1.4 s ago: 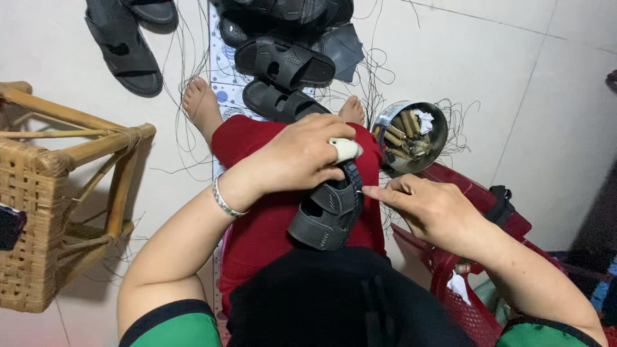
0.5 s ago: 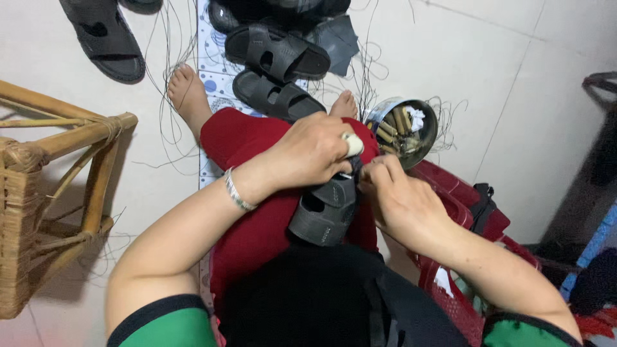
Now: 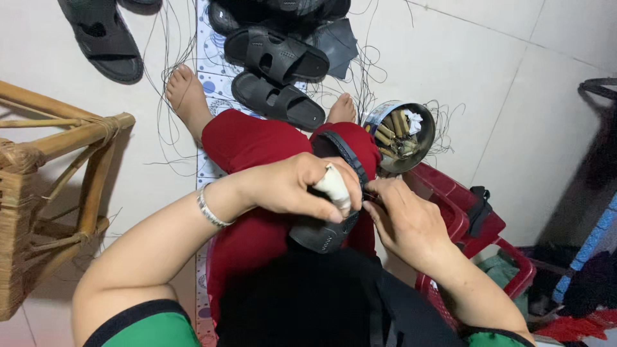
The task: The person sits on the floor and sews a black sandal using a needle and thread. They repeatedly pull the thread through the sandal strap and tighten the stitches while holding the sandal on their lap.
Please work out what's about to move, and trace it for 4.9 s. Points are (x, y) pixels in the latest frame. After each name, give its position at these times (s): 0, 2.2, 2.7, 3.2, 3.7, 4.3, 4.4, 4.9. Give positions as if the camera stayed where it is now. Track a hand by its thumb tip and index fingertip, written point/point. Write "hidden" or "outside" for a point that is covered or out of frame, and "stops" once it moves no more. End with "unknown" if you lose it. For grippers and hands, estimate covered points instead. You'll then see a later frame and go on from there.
sewing awl needle with handle: (378, 198) (385, 205) (407, 194) (384, 199) (381, 199) (373, 184) stops
black sewing thread: (361, 198) (354, 140) (304, 144) hidden hidden hidden hidden hidden
left hand: (344, 222)/(344, 217) (365, 97)/(356, 124) (238, 33)/(256, 38) (343, 203)/(313, 194) (356, 203)/(330, 207) (23, 161)/(5, 177) outside outside
right hand: (368, 204)/(366, 185) (374, 210)/(370, 184) (416, 159)/(407, 183) (399, 208)/(379, 190) (395, 206)/(372, 193) (369, 198)/(379, 180) stops

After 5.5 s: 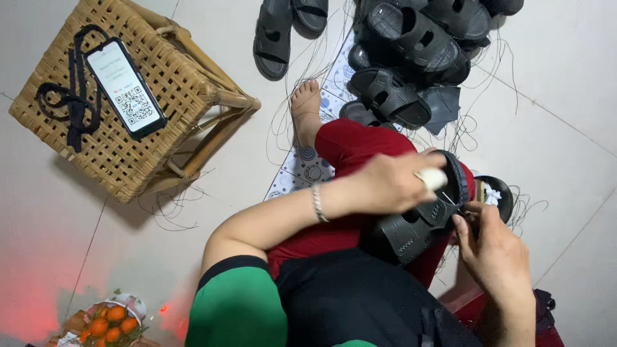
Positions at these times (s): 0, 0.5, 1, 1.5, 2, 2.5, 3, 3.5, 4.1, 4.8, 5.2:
sewing awl needle with handle: (465, 211) (455, 211) (464, 217) (473, 232) (496, 245) (544, 250) (472, 233) (474, 236) (477, 240) (517, 238) (513, 216)
black sewing thread: hidden hidden (462, 209) (455, 211) (473, 214) (487, 218) (449, 206) (455, 213) (463, 223) (470, 206) hidden
left hand: (429, 192)/(428, 178) (417, 189)/(410, 192) (446, 218)/(449, 214) (441, 202)/(430, 195) (425, 176)/(428, 164) (416, 186)/(422, 174) (410, 180)/(415, 170) (385, 155)/(395, 134) (454, 230)/(477, 201) (434, 187)/(412, 178) (332, 116)/(317, 105)
right hand: (455, 223)/(471, 211) (449, 223)/(461, 206) (454, 222)/(459, 206) (481, 252)/(478, 221) (475, 244)/(484, 227) (532, 229)/(540, 226) (469, 218)/(468, 209) unknown

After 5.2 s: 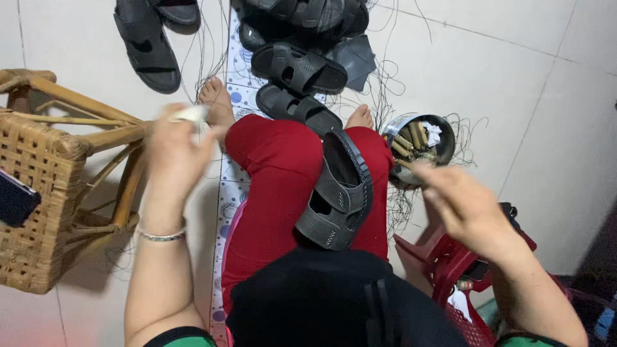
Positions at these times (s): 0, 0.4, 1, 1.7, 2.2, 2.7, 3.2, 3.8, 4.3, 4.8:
sewing awl needle with handle: (424, 176) (393, 187) (401, 188) (385, 187) (386, 188) (397, 188) (397, 188) (380, 186) (382, 187) (400, 188)
black sewing thread: hidden hidden hidden hidden (362, 185) hidden hidden hidden (351, 177) (367, 179)
left hand: (218, 130)/(197, 123) (353, 172)/(351, 153) (359, 170)/(359, 153) (354, 178)/(333, 169) (355, 198)/(356, 195) (347, 168)/(334, 171) (367, 167)/(351, 156) (344, 184)/(329, 170) (350, 179)/(351, 172) (339, 186)/(352, 166)
right hand: (431, 194)/(421, 162) (404, 203)/(378, 180) (434, 207)/(386, 181) (383, 192)/(379, 181) (384, 193)/(379, 182) (412, 199)/(391, 185) (407, 198)/(383, 185) (384, 195)/(381, 187) (378, 194)/(380, 177) (418, 206)/(389, 179)

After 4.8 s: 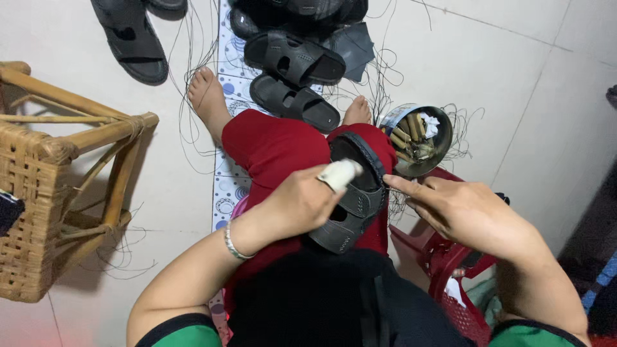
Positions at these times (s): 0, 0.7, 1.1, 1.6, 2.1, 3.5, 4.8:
black sandal: (352, 193) (342, 194) (342, 194) (342, 194) (342, 194) (342, 194) (337, 194)
sewing awl needle with handle: (405, 190) (484, 214) (455, 204) (414, 193) (434, 182) (430, 195) (379, 180)
black sewing thread: (371, 181) (414, 194) (406, 193) (375, 188) (389, 188) (398, 191) hidden
left hand: (344, 190)/(357, 170) (298, 160)/(295, 134) (339, 193)/(342, 174) (322, 191)/(323, 180) (346, 199)/(372, 182) (394, 223)/(380, 190) (360, 169)/(346, 154)
right hand: (422, 208)/(393, 180) (471, 217)/(457, 220) (439, 185)/(432, 189) (405, 177)/(402, 170) (422, 175)/(421, 150) (431, 193)/(417, 190) (392, 187)/(386, 180)

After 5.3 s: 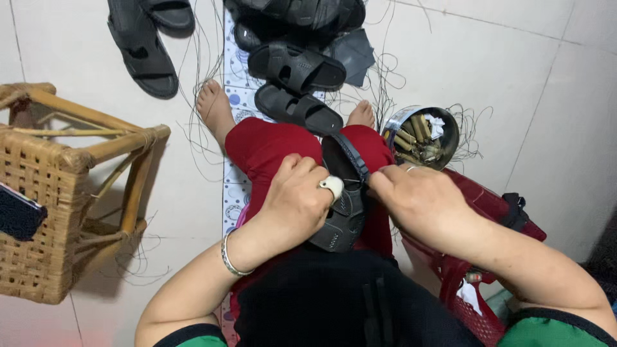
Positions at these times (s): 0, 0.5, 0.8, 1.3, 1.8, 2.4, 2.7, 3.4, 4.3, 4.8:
sewing awl needle with handle: (376, 186) (376, 181) (371, 180) (374, 182) (377, 181) (419, 178) (430, 183) (416, 192) (383, 196) (499, 152)
black sewing thread: hidden (337, 168) (300, 170) (348, 187) (356, 181) (356, 181) (382, 178) (375, 184) (352, 183) (382, 178)
left hand: (342, 196)/(324, 202) (330, 169)/(334, 157) (255, 123)/(261, 112) (348, 203)/(333, 203) (336, 190)/(340, 188) (333, 169)/(325, 161) (334, 168)/(336, 155) (333, 157)/(334, 147) (346, 193)/(349, 180) (308, 197)/(330, 181)
right hand: (381, 185)/(383, 185) (372, 187)/(376, 179) (368, 189)/(373, 178) (372, 188)/(373, 180) (371, 187)/(368, 168) (401, 181)/(393, 182) (428, 156)/(425, 180) (396, 190)/(390, 187) (382, 180)/(379, 179) (497, 141)/(496, 117)

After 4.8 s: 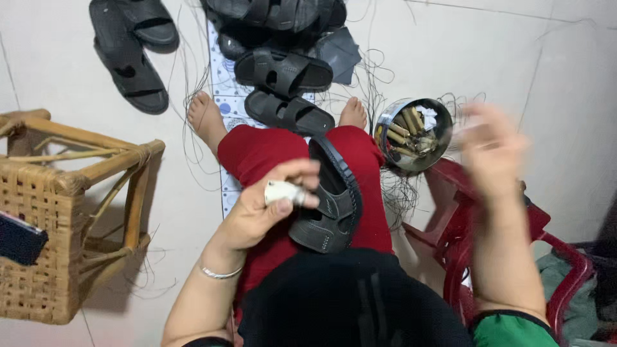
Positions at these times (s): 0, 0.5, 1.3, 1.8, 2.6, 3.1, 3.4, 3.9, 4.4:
sewing awl needle with handle: (484, 145) (399, 188) (440, 191) (383, 208) (397, 211) (369, 199) (366, 194) (359, 193) (366, 201)
black sewing thread: (371, 178) (273, 156) (269, 192) (198, 207) (198, 164) stops
left hand: (290, 205)/(312, 187) (139, 101)/(174, 100) (190, 180)/(198, 184) (138, 206)/(154, 211) (200, 236)/(184, 235) (330, 186)/(327, 164) (331, 186)/(319, 170) (334, 180)/(318, 172) (349, 215)/(328, 212)
right hand: (481, 133)/(478, 109) (385, 188)/(376, 206) (392, 192)/(395, 159) (363, 208)/(378, 162) (376, 205)/(385, 172) (377, 205)/(359, 195) (377, 200)/(355, 194) (358, 200)/(358, 186) (360, 208)/(359, 191)

